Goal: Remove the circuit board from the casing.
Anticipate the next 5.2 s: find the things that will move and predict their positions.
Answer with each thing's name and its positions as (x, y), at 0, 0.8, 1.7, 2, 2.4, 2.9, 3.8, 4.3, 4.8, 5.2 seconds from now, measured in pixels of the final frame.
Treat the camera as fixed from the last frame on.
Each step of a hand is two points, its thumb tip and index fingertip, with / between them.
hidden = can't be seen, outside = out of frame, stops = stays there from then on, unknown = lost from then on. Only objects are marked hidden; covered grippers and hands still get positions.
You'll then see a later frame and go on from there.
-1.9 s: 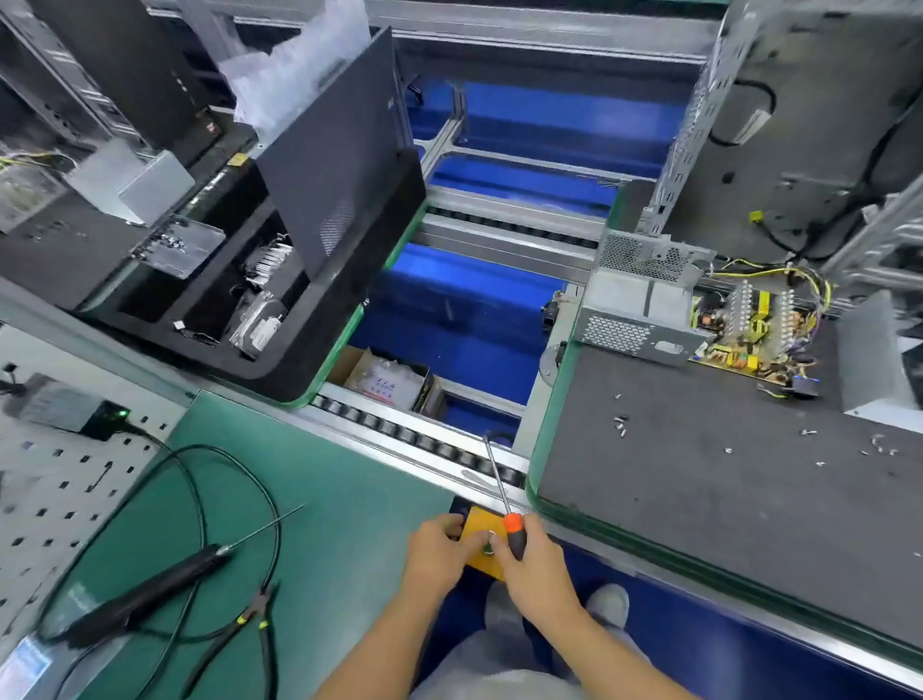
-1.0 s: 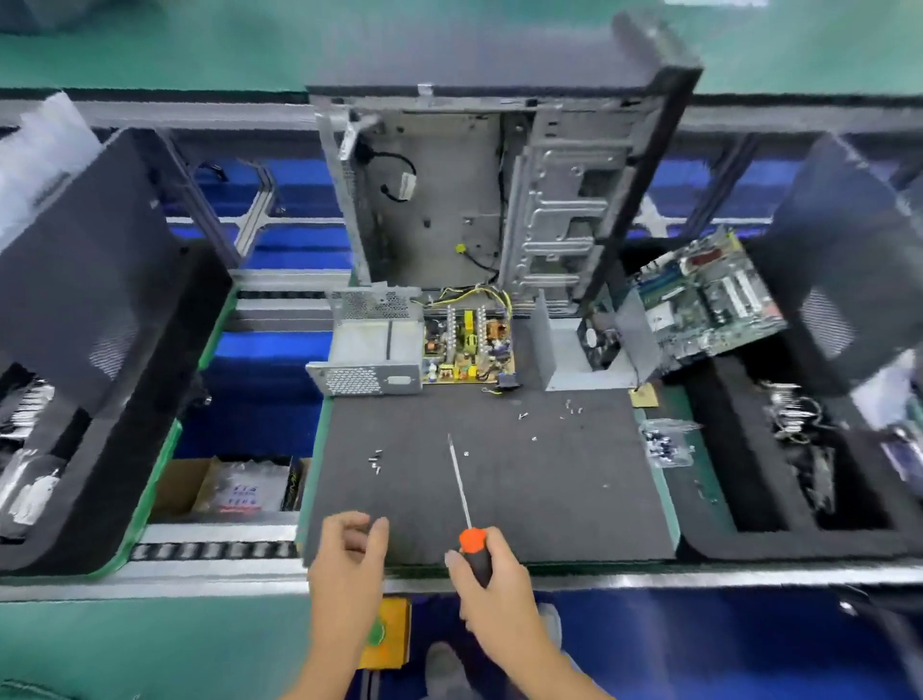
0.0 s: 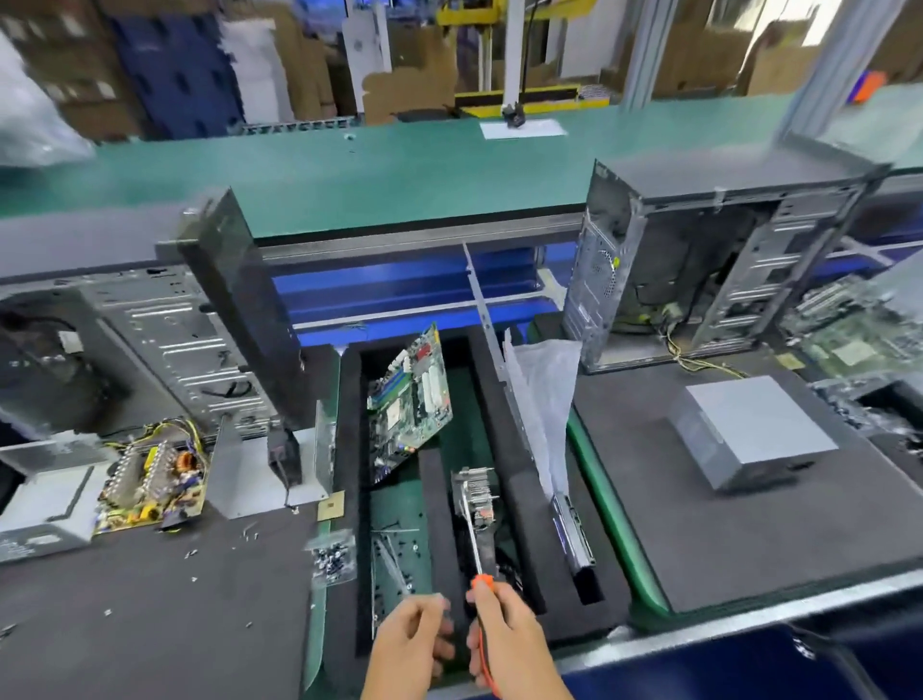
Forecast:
orange and black screwdriver: (482, 580) (476, 573) (459, 586) (480, 579) (559, 552) (708, 523) (808, 410) (753, 404) (729, 410) (724, 396)
closed silver power supply box: (750, 430) (750, 430) (750, 430) (750, 430) (750, 430) (750, 430) (733, 426) (697, 422) (673, 426) (670, 429)
left hand: (437, 604)/(448, 618) (435, 597)/(449, 608) (435, 606)/(448, 616) (455, 596)/(466, 607) (534, 567)/(544, 579) (681, 543)/(693, 554) (668, 462)/(665, 463) (649, 439)/(647, 436) (627, 435)/(621, 440) (616, 406)/(607, 385)
right hand: (475, 579)/(463, 606) (471, 573)/(458, 596) (453, 587)/(441, 614) (474, 578)/(459, 602) (552, 549)/(537, 573) (706, 518)/(693, 543) (770, 418)/(811, 439) (726, 418)/(760, 433) (706, 420)/(734, 440) (727, 401)/(730, 406)

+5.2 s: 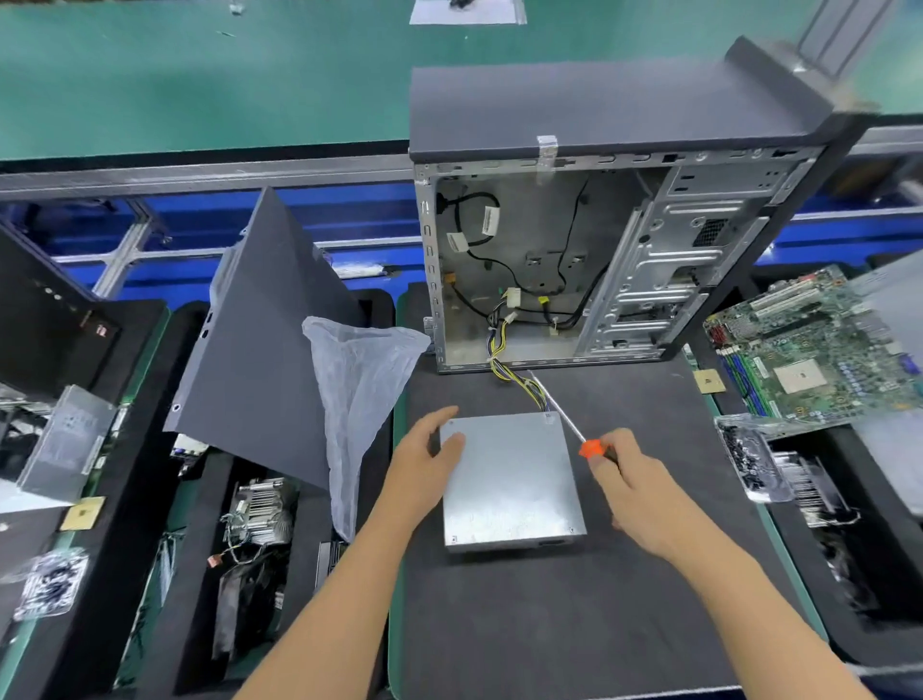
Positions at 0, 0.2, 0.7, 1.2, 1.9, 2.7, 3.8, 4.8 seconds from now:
orange and black screwdriver: (590, 447) (552, 441) (535, 438) (519, 401) (429, 369) (443, 367) (463, 365) (462, 368)
left hand: (458, 435)/(456, 404) (462, 436)/(455, 401) (461, 432)/(456, 416) (461, 427)/(458, 422) (476, 425)/(455, 412) stops
right hand: (591, 456)/(595, 463) (566, 464)/(555, 444) (558, 448)/(573, 439) (540, 393)/(561, 377) (365, 330)/(433, 310) (391, 324)/(413, 299) (408, 299)/(470, 292) (435, 320)/(461, 294)

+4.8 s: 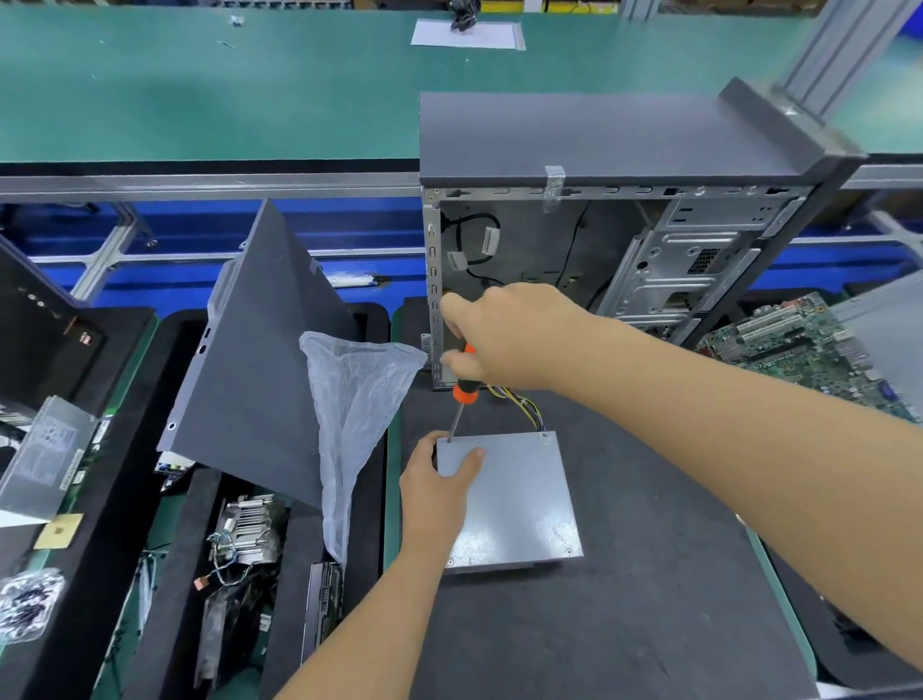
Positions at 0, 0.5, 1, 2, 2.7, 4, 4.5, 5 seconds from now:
right hand: (440, 341)/(466, 316) (418, 343)/(481, 340) (426, 353)/(450, 339) (446, 352)/(474, 334) (430, 365)/(418, 330) (437, 377)/(429, 345) (445, 360)/(454, 332) (433, 346)/(442, 329)

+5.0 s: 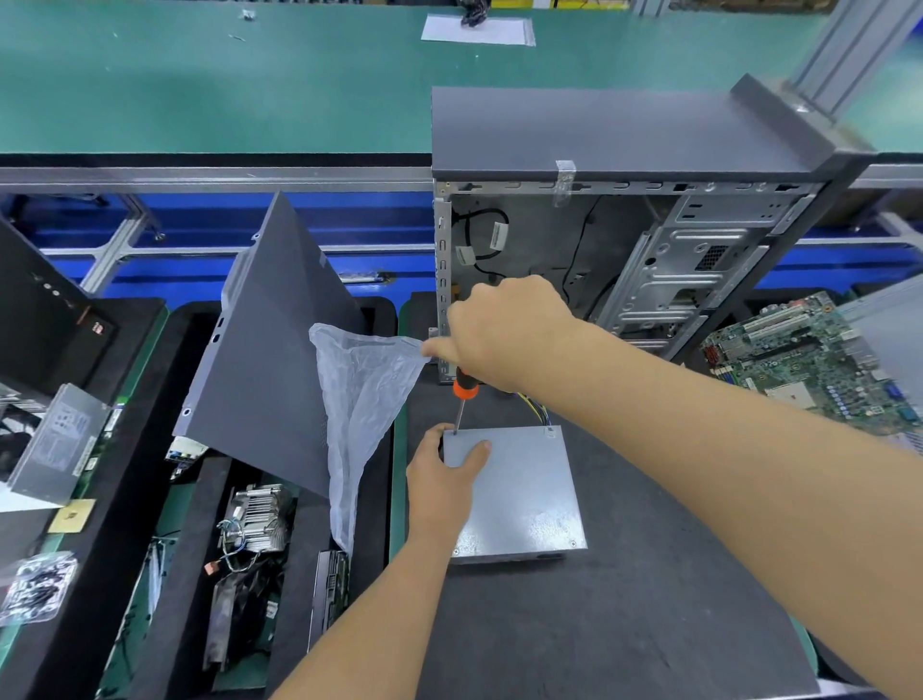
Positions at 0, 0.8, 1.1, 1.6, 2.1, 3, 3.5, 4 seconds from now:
right hand: (442, 338)/(451, 322) (451, 329)/(469, 313) (431, 345)/(458, 316) (473, 365)/(456, 338) (449, 325)/(469, 320) (463, 341)/(470, 310) (440, 325)/(481, 327) (449, 345)/(445, 308)

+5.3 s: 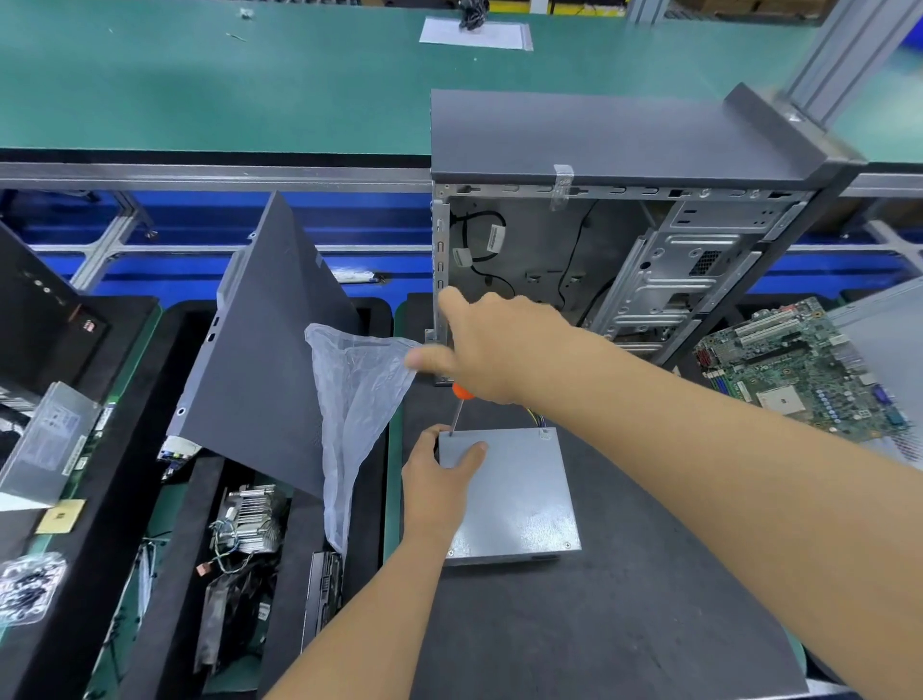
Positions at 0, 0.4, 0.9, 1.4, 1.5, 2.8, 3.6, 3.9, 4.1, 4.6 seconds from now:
right hand: (411, 353)/(453, 321) (475, 352)/(469, 322) (458, 335)/(470, 314) (439, 333)/(485, 327) (447, 333)/(472, 328) (463, 328)/(490, 316) (453, 364)/(459, 333) (423, 342)/(475, 318) (453, 352)/(467, 329) (414, 371)/(453, 325)

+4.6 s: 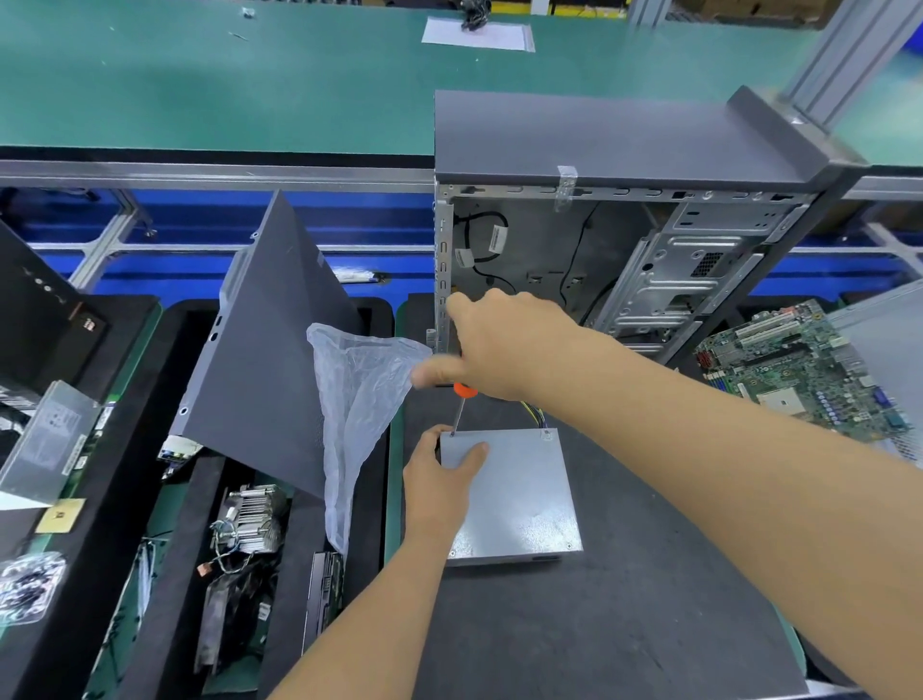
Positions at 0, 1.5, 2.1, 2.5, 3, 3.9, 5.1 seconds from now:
orange and black screwdriver: (464, 390) (481, 387) (502, 381) (512, 394) (568, 402) (637, 478) (711, 491)
left hand: (482, 442)/(460, 430) (478, 437)/(459, 425) (454, 437)/(454, 424) (465, 443)/(465, 438) (465, 442)/(470, 434) (586, 524)/(599, 509) (504, 451)/(503, 433)
right hand: (418, 371)/(456, 326) (477, 349)/(495, 333) (508, 339)/(523, 332) (519, 350)/(533, 346) (597, 416)/(597, 435) (600, 521)/(624, 520) (691, 510)/(712, 533)

